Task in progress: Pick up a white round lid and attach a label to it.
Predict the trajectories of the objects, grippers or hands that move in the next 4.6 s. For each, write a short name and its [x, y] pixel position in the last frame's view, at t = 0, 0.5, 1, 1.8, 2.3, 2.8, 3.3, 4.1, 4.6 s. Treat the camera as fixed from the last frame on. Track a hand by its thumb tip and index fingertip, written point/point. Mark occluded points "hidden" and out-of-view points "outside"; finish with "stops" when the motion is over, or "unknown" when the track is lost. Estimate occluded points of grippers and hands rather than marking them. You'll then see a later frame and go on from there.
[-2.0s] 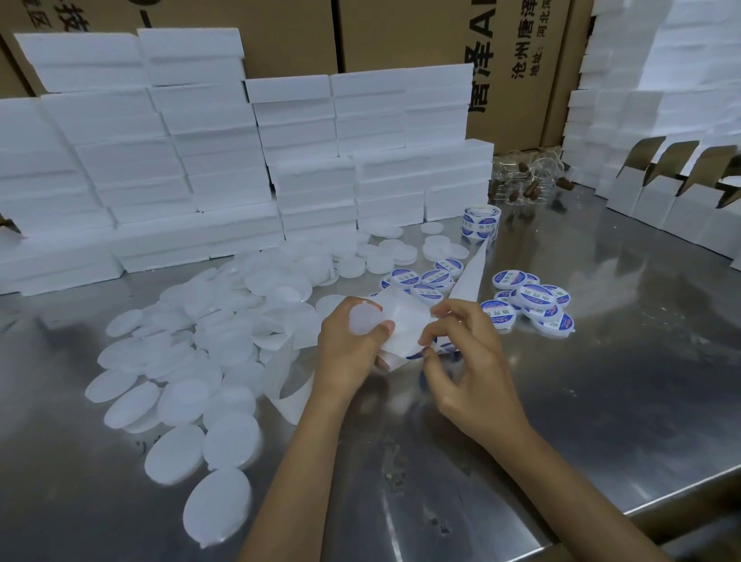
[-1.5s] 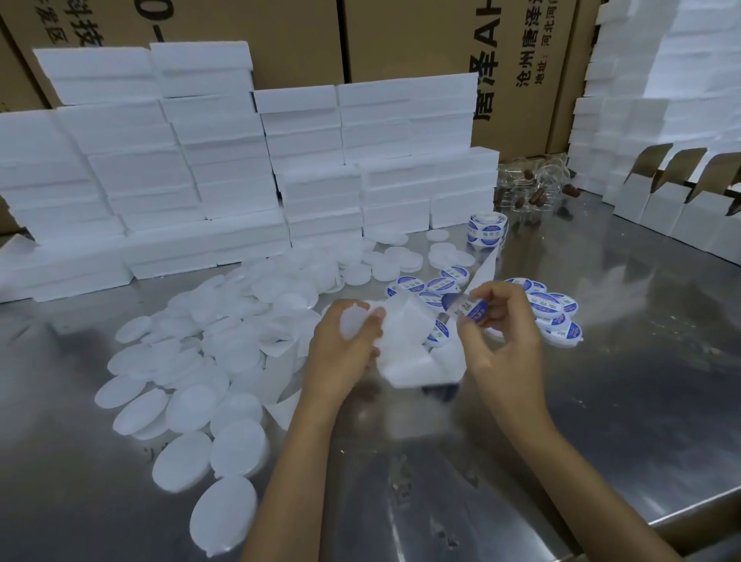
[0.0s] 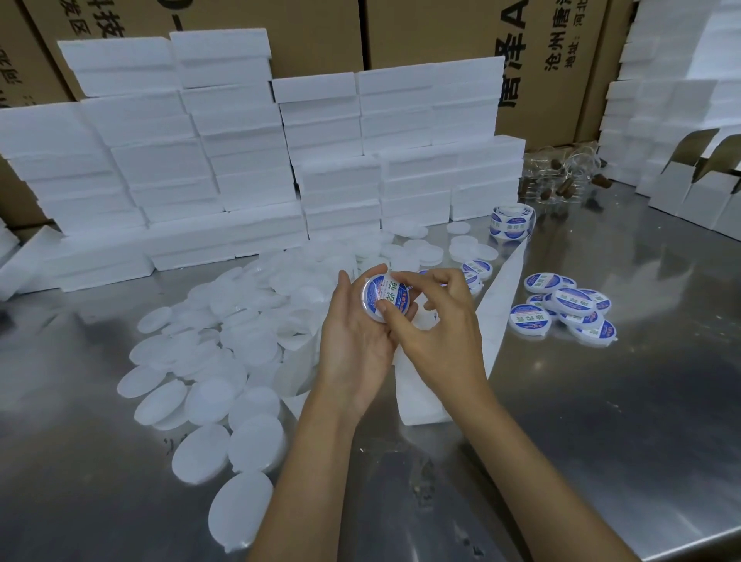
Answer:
white round lid: [384, 298] [398, 302] [411, 311] [550, 290] [559, 300] stops
white round lid: hidden hidden hidden hidden hidden hidden [371, 271] [362, 290] [361, 278]
round blue label: [388, 297] [400, 301] [415, 309] [550, 288] [559, 299] stops
label backing paper strip: [423, 400] [423, 400] [423, 400] [423, 400] [423, 400] [423, 400] [423, 400] [423, 400] [433, 344]
left hand: [350, 276]/[390, 273] [352, 272]/[403, 275] [367, 277]/[421, 290] [369, 283]/[392, 279] [351, 314]/[371, 313] [354, 324]/[367, 320] [357, 278]/[351, 271] [378, 288]/[372, 256] [379, 270]/[372, 239]
right hand: [383, 304]/[393, 276] [379, 299]/[414, 327] [398, 291]/[435, 345] [550, 292]/[520, 298] [425, 249]/[418, 253] [356, 312]/[352, 308] [373, 247]/[363, 264] [477, 423]/[452, 395] [437, 341]/[447, 358]

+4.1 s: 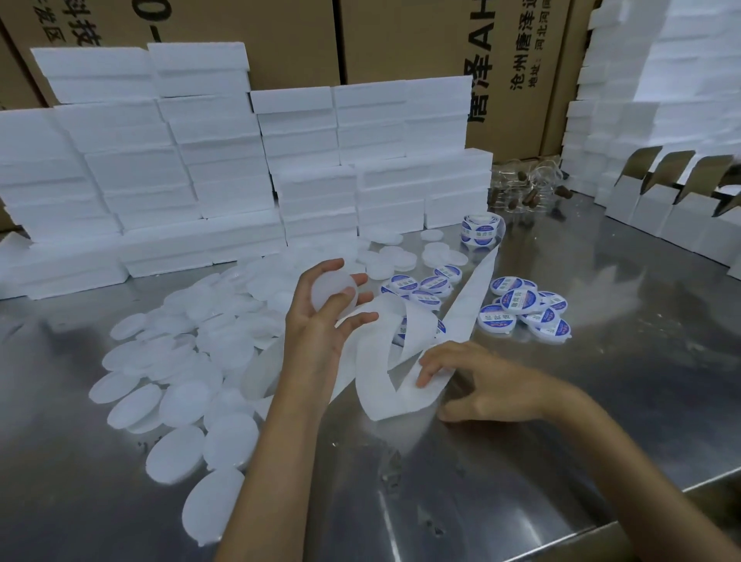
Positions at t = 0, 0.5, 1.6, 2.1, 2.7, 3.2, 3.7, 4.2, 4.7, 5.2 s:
white round lid: [333, 292] [331, 280] [378, 327] [379, 336] [376, 316] [383, 313] [380, 310] [390, 312] [396, 319] [375, 323]
round blue label: hidden [415, 368] [411, 354] [438, 318] [378, 313] [384, 312] [380, 309] [390, 311] [395, 319] [375, 323]
label backing paper strip: [405, 394] [401, 343] [406, 338] [398, 377] stops
left hand: [348, 291]/[343, 260] [347, 272]/[340, 244] [378, 344]/[397, 310] [375, 315]/[395, 315] [341, 294]/[382, 293] [370, 287]/[396, 291] [374, 287]/[393, 287] [362, 288]/[402, 286] [369, 293]/[413, 294] [373, 294]/[390, 299]
right hand: [442, 416]/[419, 390] [407, 340]/[416, 356] [417, 354]/[400, 336] [441, 332]/[445, 311] [375, 314]/[383, 298] [379, 313]/[391, 299] [378, 310]/[428, 269] [409, 297]/[404, 310] [407, 294]/[414, 339] [384, 309]/[404, 348]

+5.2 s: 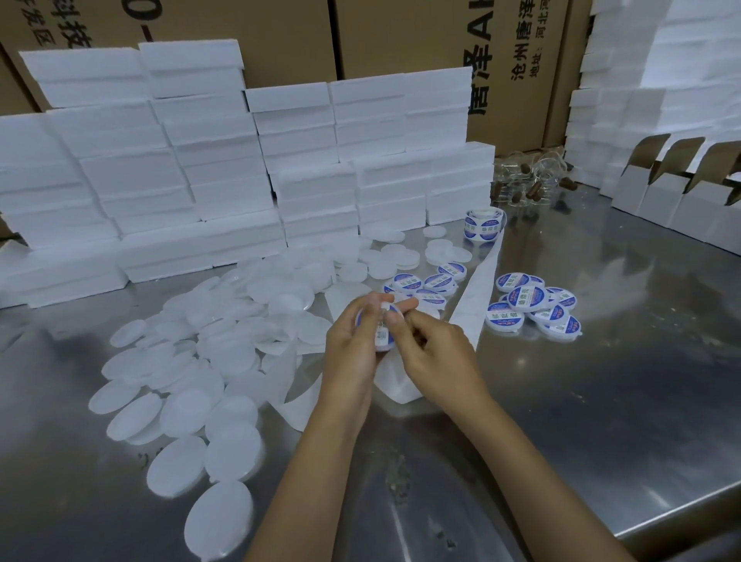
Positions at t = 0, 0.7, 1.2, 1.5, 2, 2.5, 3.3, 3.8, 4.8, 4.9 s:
white round lid: [379, 326] [513, 289] hidden hidden hidden hidden hidden hidden hidden hidden
white round lid: hidden hidden hidden hidden hidden [365, 300] [387, 316] [376, 327] [352, 305] [362, 303]
round blue label: [379, 326] [513, 287] hidden hidden hidden hidden hidden hidden hidden hidden
round blue label: hidden hidden hidden hidden hidden hidden [430, 349] [416, 354] [467, 318] [459, 316]
label backing paper strip: [398, 382] [398, 382] [398, 382] [398, 382] [398, 382] [398, 382] [426, 329] [411, 346] [412, 376] [412, 376]
left hand: [376, 296]/[394, 301] [367, 305]/[376, 300] [362, 313]/[372, 311] [351, 312]/[360, 310] [343, 309]/[353, 306] [367, 286]/[371, 270] [414, 326]/[403, 292] [405, 333]/[394, 310] [372, 293]/[365, 282] [355, 276]/[367, 272]
right hand: [388, 312]/[409, 352] [531, 290]/[499, 307] [422, 276]/[419, 293] [339, 269]/[348, 268] [352, 258]/[361, 257] [393, 295]/[388, 303] [436, 342]/[437, 340] [431, 347]/[409, 332] [459, 330]/[475, 307] [450, 320]/[468, 302]

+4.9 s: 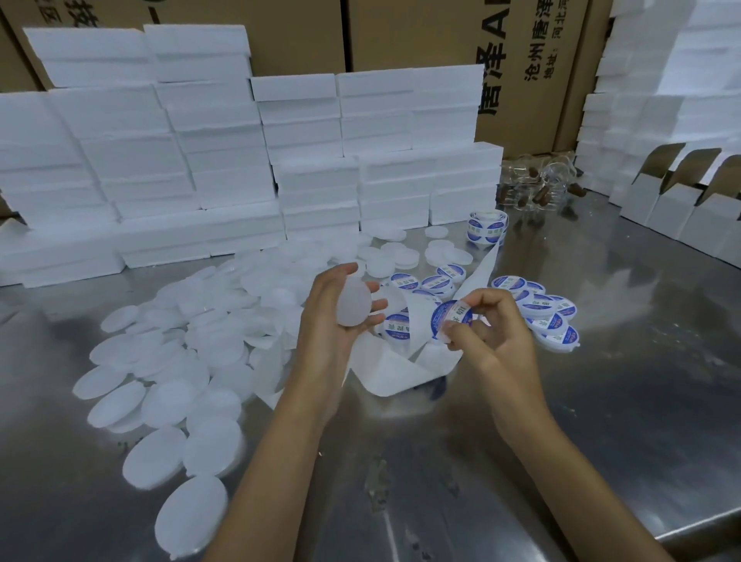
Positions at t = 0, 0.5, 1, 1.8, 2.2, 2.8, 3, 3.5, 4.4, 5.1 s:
white round lid: [353, 301] [384, 304] [389, 302] [393, 308] [405, 317] [388, 319] [406, 309] [404, 310] [507, 336] [507, 336]
round blue label: [452, 320] [388, 302] [392, 300] [394, 307] [406, 317] [388, 318] [406, 308] [404, 309] [507, 334] [507, 334]
left hand: [347, 273]/[359, 270] [333, 269]/[391, 275] [352, 273]/[395, 275] [360, 277]/[406, 284] [401, 296]/[423, 290] [382, 289]/[374, 307] [402, 307]/[398, 286] [396, 303]/[390, 278] [340, 321]/[357, 311] [326, 317]/[340, 304]
right hand: [442, 324]/[462, 306] [376, 302]/[395, 285] [379, 300]/[402, 276] [409, 292]/[416, 331] [428, 288]/[436, 350] [401, 305]/[429, 350] [419, 299]/[436, 345] [419, 303]/[429, 343] [431, 270]/[426, 277] [358, 269]/[350, 273]

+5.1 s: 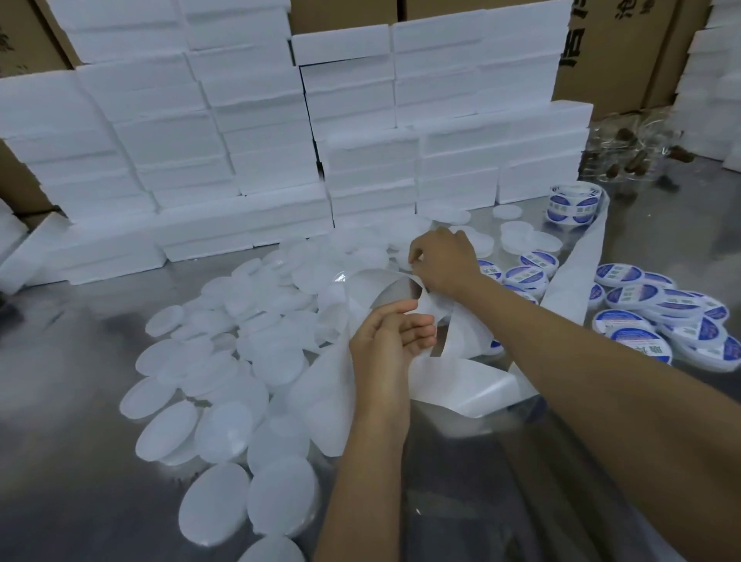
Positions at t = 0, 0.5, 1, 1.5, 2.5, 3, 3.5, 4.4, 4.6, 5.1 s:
white round lid: hidden [435, 236] [454, 314] [480, 323] [473, 341] [468, 340] [465, 339] [453, 303] stops
round blue label: hidden hidden hidden [544, 362] [567, 369] [568, 374] [636, 374] [460, 303] stops
label backing paper strip: [469, 388] [469, 388] [469, 388] [491, 330] [476, 338] [474, 338] [499, 355] [463, 404] stops
left hand: [399, 322]/[417, 307] [404, 310]/[417, 301] [462, 301]/[469, 274] [526, 341]/[507, 286] [506, 347]/[510, 312] [495, 347]/[498, 317] [489, 353]/[494, 319] [391, 265]/[449, 260] [403, 268]/[459, 266] [412, 273]/[457, 272]
right hand: [424, 260]/[413, 264] [455, 218]/[445, 223] [546, 295]/[525, 293] [546, 363]/[538, 366] [557, 382]/[541, 365] [558, 382]/[544, 365] [631, 401]/[649, 391] [449, 304]/[473, 281] [454, 306]/[480, 284] [459, 308]/[475, 282]

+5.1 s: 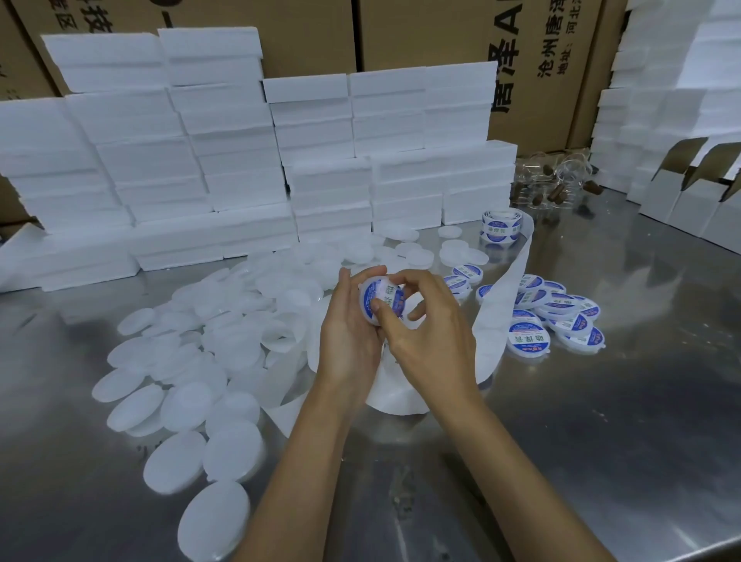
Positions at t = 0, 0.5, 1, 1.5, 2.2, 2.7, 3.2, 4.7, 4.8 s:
white round lid: [381, 300] [381, 300] [397, 305] [405, 310] [407, 301] [476, 289] [482, 291] [557, 304] [557, 304]
round blue label: [383, 299] [381, 299] [397, 304] [405, 310] [407, 298] [476, 286] [482, 290] [557, 302] [557, 302]
left hand: [343, 274]/[383, 275] [336, 274]/[384, 272] [359, 276]/[404, 276] [404, 291]/[424, 281] [418, 296]/[410, 270] [468, 291]/[468, 264] [424, 280]/[437, 263] [350, 303]/[367, 294] [352, 299]/[368, 291]
right hand: [377, 300]/[390, 280] [362, 309]/[417, 286] [419, 283]/[418, 324] [429, 280]/[426, 342] [422, 299]/[430, 341] [477, 292]/[475, 330] [489, 296]/[489, 330] [399, 256]/[393, 260] [397, 256]/[393, 259]

